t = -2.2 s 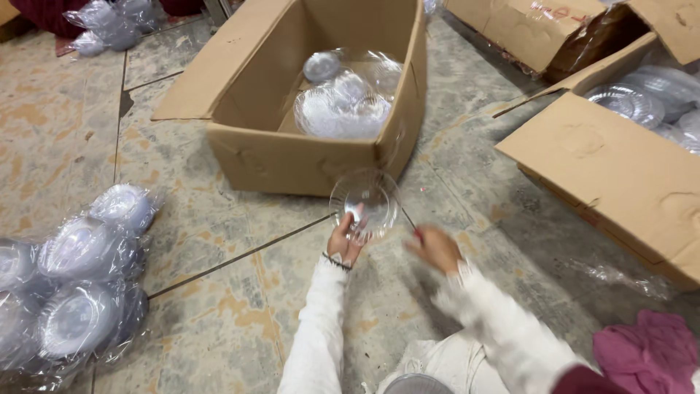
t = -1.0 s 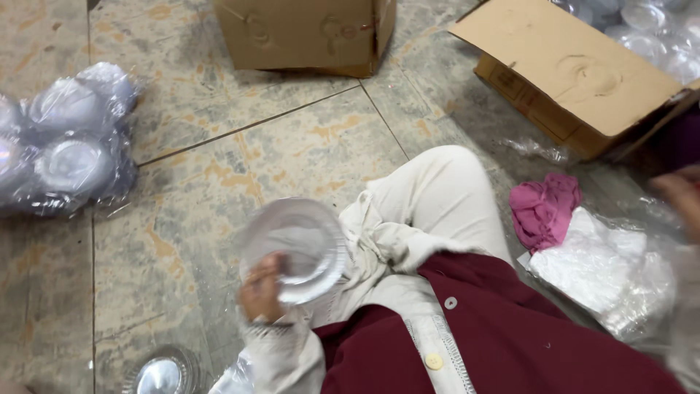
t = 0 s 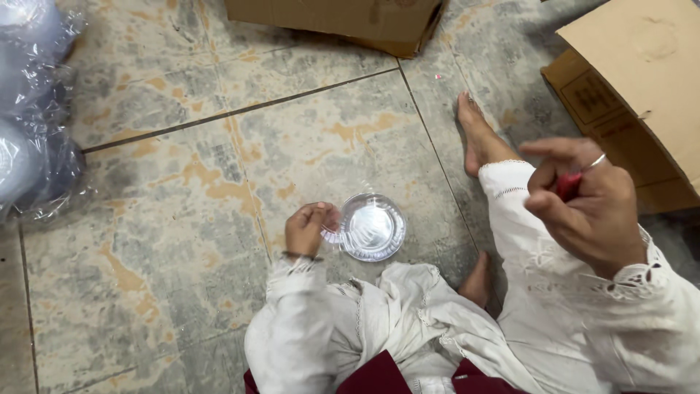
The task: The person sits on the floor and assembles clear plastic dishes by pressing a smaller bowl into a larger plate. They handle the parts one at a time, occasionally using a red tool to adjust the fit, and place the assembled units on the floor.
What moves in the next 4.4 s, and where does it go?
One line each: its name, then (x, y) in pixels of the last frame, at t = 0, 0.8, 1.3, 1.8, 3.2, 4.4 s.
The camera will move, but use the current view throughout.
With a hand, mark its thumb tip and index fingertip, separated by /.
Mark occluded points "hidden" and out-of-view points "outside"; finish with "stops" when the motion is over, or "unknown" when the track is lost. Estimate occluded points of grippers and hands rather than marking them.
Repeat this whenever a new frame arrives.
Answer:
red-handled knife: (568, 186) (454, 282) (491, 334) (480, 338) (489, 340) (476, 313)
clear plastic plate: (348, 208) (348, 313) outside (373, 377) (391, 334) (390, 291)
left hand: (322, 198)/(331, 201) (341, 359)/(339, 318) outside outside/(361, 393) outside/(400, 362) (411, 345)/(399, 310)
right hand: (520, 191)/(525, 153) (434, 290)/(424, 269) outside/(485, 330) outside/(483, 332) (471, 385)/(482, 323) (451, 345)/(467, 303)

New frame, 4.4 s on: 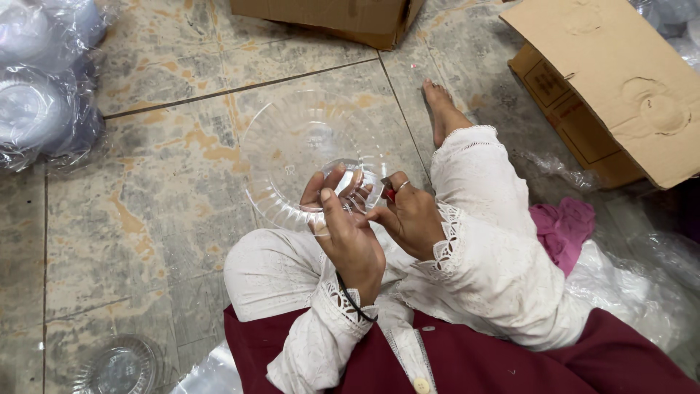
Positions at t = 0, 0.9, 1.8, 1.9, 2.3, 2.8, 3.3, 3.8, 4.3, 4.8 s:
red-handled knife: (390, 194) (420, 232) (373, 226) (377, 220) (372, 223) (351, 238) (383, 195) (373, 218) (416, 185) (430, 97)
clear plastic plate: (315, 162) (301, 283) (285, 253) (291, 247) (284, 225) (269, 209) (309, 236) (291, 247) (137, 319) (101, 384)
left hand: (325, 194)/(321, 176) (276, 279)/(287, 253) (275, 259)/(284, 236) (284, 253)/(292, 232) (288, 248)/(294, 226) (277, 229)/(283, 204) (274, 236)/(290, 223) (255, 257)/(277, 243) (146, 310)/(147, 303) (269, 215)/(272, 212)
right hand: (366, 213)/(388, 192) (402, 303)/(401, 214) (358, 259)/(371, 228) (357, 263)/(373, 217) (353, 261)/(368, 217) (341, 260)/(351, 227) (359, 197)/(363, 193) (359, 269)/(366, 212) (392, 214)/(407, 195) (400, 115)/(432, 107)

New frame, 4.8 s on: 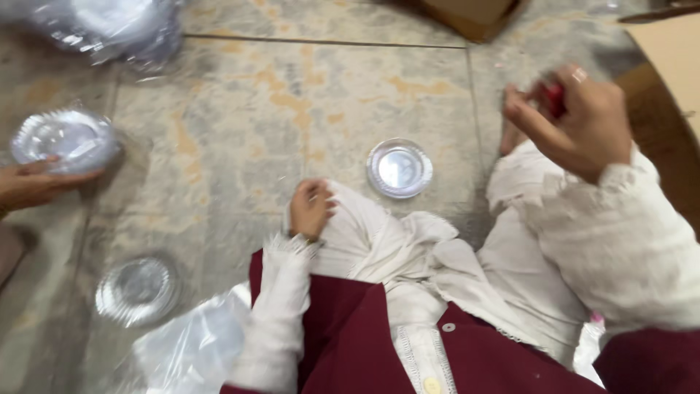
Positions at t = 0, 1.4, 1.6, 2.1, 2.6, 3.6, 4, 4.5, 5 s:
red-handled knife: (555, 98) (493, 101) (485, 103) (475, 98) (459, 108) (494, 143) (522, 171) (526, 240) (520, 246)
clear plastic plate: hidden (421, 113) (418, 115) (402, 97) (394, 87) (394, 104) (397, 189) (416, 232) (425, 234)
left hand: (327, 176)/(328, 175) (385, 120)/(388, 122) (373, 110)/(385, 119) (362, 105)/(370, 104) (357, 103)/(368, 106) (372, 124)/(374, 113) (358, 206)/(363, 185) (397, 277)/(393, 238) (415, 294)/(405, 248)
right hand: (513, 110)/(550, 109) (472, 96)/(474, 103) (460, 101)/(459, 111) (449, 98)/(454, 109) (436, 106)/(439, 118) (504, 77)/(489, 69) (492, 265)/(512, 155) (506, 313)/(512, 238) (491, 321)/(511, 247)

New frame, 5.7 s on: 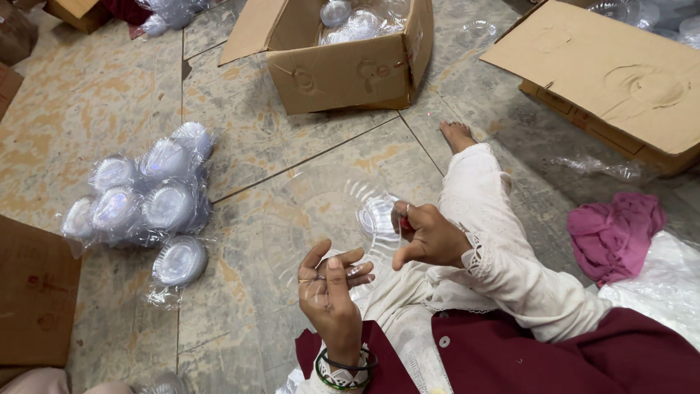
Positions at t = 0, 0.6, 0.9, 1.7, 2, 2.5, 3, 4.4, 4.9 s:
red-handled knife: (404, 223) (397, 228) (394, 229) (376, 234) (378, 224) (378, 228) (371, 235) (403, 241) (396, 245)
clear plastic plate: (334, 232) (326, 233) (319, 229) (313, 219) (315, 216) (317, 216) (316, 215) (339, 266) (344, 258)
left hand: (333, 261)/(347, 253) (335, 257)/(347, 246) (333, 253)/(322, 238) (326, 240)/(317, 227) (326, 237)/(320, 224) (333, 239)/(326, 225) (328, 235)/(326, 221) (303, 285)/(316, 274) (304, 277)/(314, 272)
right hand: (392, 272)/(397, 221) (383, 276)/(392, 222) (377, 270)/(389, 225) (363, 256)/(375, 234) (364, 251)/(373, 217) (360, 249)/(373, 228) (357, 246)/(372, 230) (399, 287)/(400, 244) (390, 285)/(396, 246)

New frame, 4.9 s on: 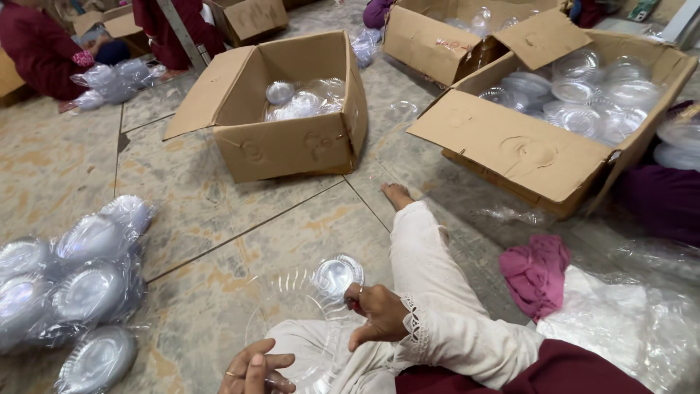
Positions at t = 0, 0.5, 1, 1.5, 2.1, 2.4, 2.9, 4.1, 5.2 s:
red-handled knife: (353, 304) (345, 316) (347, 308) (345, 300) (341, 294) (333, 302) (375, 278) (390, 258) (396, 279)
clear plastic plate: (301, 326) (288, 330) (292, 327) (290, 321) (283, 299) (277, 295) (324, 286) (190, 389) hidden
left hand: (257, 354)/(269, 347) (252, 351)/(261, 340) (258, 350)/(264, 339) (267, 346)/(271, 330) (280, 328)/(277, 310) (288, 318)/(285, 302) (274, 332)/(274, 304) (181, 389)/(192, 390) (315, 281)/(313, 281)
right hand: (351, 348)/(354, 305) (337, 347)/(345, 318) (338, 342)/(345, 308) (339, 342)/(348, 303) (328, 338)/(339, 291) (317, 328)/(334, 302) (352, 272)/(354, 277) (376, 268)/(382, 275) (388, 237)/(384, 253)

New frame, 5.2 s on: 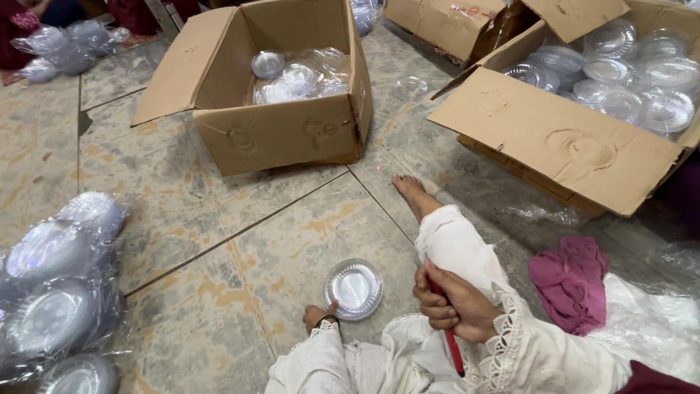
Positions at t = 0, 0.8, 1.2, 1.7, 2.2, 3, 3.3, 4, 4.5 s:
red-handled knife: (446, 323) (455, 304) (466, 330) (521, 315) (472, 306) (461, 342) (457, 355) (470, 387) (460, 338)
clear plastic plate: (353, 287) (344, 303) (381, 351) (353, 342) (389, 382) outside (359, 360) (412, 381) (386, 374)
left hand: (328, 299)/(324, 299) (301, 328)/(302, 324) (321, 383)/(320, 366) outside/(352, 370) outside/(343, 369) outside/(341, 377) outside/(306, 389) (401, 392)/(399, 387) outside/(371, 383)
right hand: (432, 266)/(427, 287) (429, 282)/(433, 284) (434, 328)/(430, 325) (485, 317)/(482, 304) (458, 317)/(447, 307) outside/(465, 369) (435, 381)/(436, 353) outside/(448, 391) (435, 341)/(432, 344)

